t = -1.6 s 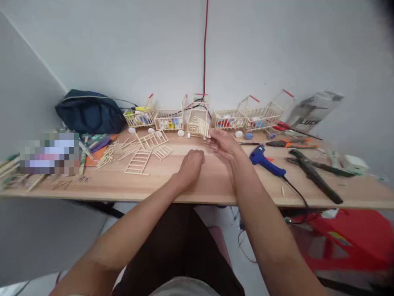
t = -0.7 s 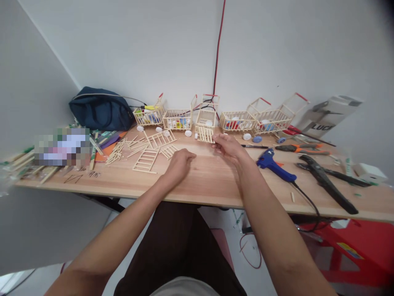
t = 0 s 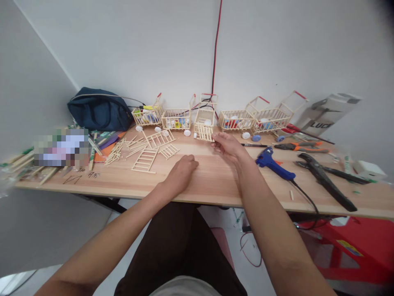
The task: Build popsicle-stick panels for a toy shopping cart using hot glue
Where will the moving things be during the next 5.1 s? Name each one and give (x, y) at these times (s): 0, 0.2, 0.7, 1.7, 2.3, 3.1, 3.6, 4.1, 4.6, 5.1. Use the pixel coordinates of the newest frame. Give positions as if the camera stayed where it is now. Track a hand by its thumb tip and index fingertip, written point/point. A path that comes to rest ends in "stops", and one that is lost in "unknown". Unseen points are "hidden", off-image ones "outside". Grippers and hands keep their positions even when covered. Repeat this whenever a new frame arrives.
left hand: (194, 167)/(197, 173) (195, 164)/(199, 168) (195, 162)/(199, 167) (192, 164)/(197, 169) (194, 166)/(195, 166) (210, 178)/(214, 180) (192, 161)/(193, 163) (186, 162)/(188, 167) (186, 167)/(191, 166) (189, 159)/(192, 162)

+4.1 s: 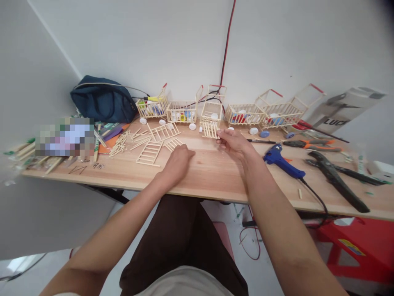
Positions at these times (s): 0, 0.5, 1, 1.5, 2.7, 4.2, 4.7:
small slatted stick panel: (210, 130) (211, 129) (210, 129) (210, 129) (210, 129) (206, 136) (204, 139)
left hand: (191, 156)/(193, 162) (191, 161)/(196, 160) (195, 153)/(197, 157) (194, 153)/(196, 157) (197, 148)/(199, 150) (119, 154)/(117, 166) (107, 140)/(111, 128)
right hand: (213, 131)/(219, 135) (213, 130)/(219, 135) (213, 130)/(219, 135) (213, 131)/(219, 135) (213, 131)/(220, 135) (209, 136)/(215, 141) (208, 137)/(213, 142)

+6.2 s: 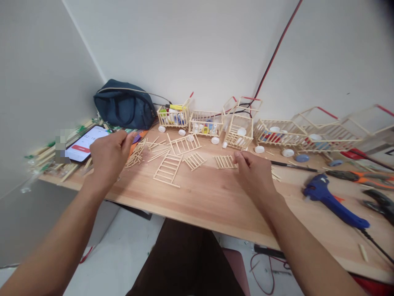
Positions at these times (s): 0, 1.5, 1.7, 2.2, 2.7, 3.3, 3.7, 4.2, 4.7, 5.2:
right hand: (238, 155)/(237, 165) (231, 193)/(214, 165) (248, 157)/(235, 148) (243, 157)/(232, 151) (243, 157)/(232, 151) (219, 160)/(214, 152) (176, 159)/(174, 162) (205, 147)/(206, 159) (239, 151)/(238, 161) (234, 155)/(231, 157)

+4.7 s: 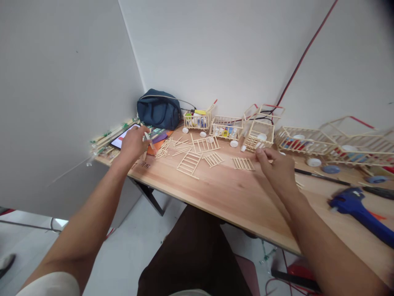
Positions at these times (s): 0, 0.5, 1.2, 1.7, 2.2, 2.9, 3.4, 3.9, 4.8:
large ladder-shaped stick panel: (206, 144) (206, 144) (206, 144) (206, 144) (207, 144) (208, 138) (213, 138) (209, 135) (210, 135)
left hand: (150, 138)/(150, 136) (159, 142)/(165, 144) (233, 168)/(221, 175) (229, 159)/(223, 167) (199, 141)/(192, 136) (201, 133)/(198, 135) (202, 134)/(198, 135) (196, 132)/(194, 132) (196, 132)/(193, 132)
right hand: (258, 151)/(257, 161) (253, 155)/(250, 157) (227, 168)/(231, 177) (240, 160)/(237, 176) (247, 151)/(241, 155) (242, 152)/(238, 156) (237, 142)/(234, 132) (217, 138)/(215, 138) (230, 135)/(227, 137)

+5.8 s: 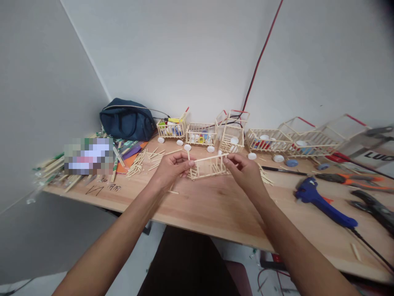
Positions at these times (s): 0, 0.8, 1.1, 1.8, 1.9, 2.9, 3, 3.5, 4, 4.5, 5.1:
large ladder-shaped stick panel: (207, 167) (225, 161) (227, 161) (231, 159) (236, 156) (266, 163) (264, 164) (261, 165) (255, 168) (249, 171) (243, 174)
small slatted stick panel: (190, 171) (190, 171) (190, 171) (190, 171) (190, 171) (190, 171) (190, 171) (190, 171) (191, 173) (192, 168) (199, 160)
large ladder-shaped stick panel: hidden (176, 183) (177, 181) (171, 177) (171, 177) (158, 176) stops
left hand: (197, 163)/(194, 161) (188, 163)/(188, 160) (189, 176)/(191, 169) (179, 192)/(190, 196) (176, 190)/(185, 192) (142, 169)/(146, 162) (168, 174)/(174, 165) (185, 181)/(187, 172) (188, 178)/(187, 183) (187, 167)/(187, 170) (190, 157)/(189, 159)
right hand: (226, 160)/(224, 163) (239, 157)/(239, 164) (240, 156)/(241, 164) (240, 154)/(241, 162) (245, 152)/(244, 159) (258, 148)/(251, 148) (254, 149)/(248, 149) (250, 151)/(245, 150) unknown

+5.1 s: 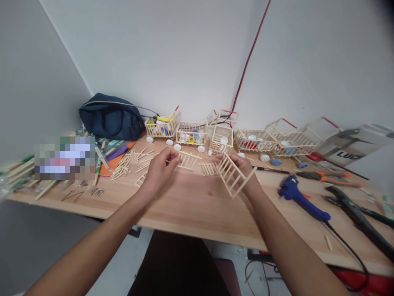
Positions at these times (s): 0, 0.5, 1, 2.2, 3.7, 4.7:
large ladder-shaped stick panel: (231, 175) (230, 174) (227, 175) (201, 202) stops
small slatted stick panel: (188, 161) (202, 152) (198, 155) (191, 157) (195, 165) (189, 159)
left hand: (179, 159)/(178, 160) (194, 152)/(192, 153) (195, 157)/(192, 157) (195, 156)/(189, 154) (197, 173)/(194, 169) (200, 166)/(196, 166)
right hand: (221, 161)/(218, 158) (220, 161)/(218, 159) (219, 161)/(217, 160) (203, 183)/(202, 183) (198, 170)/(201, 173) (202, 166)/(202, 168)

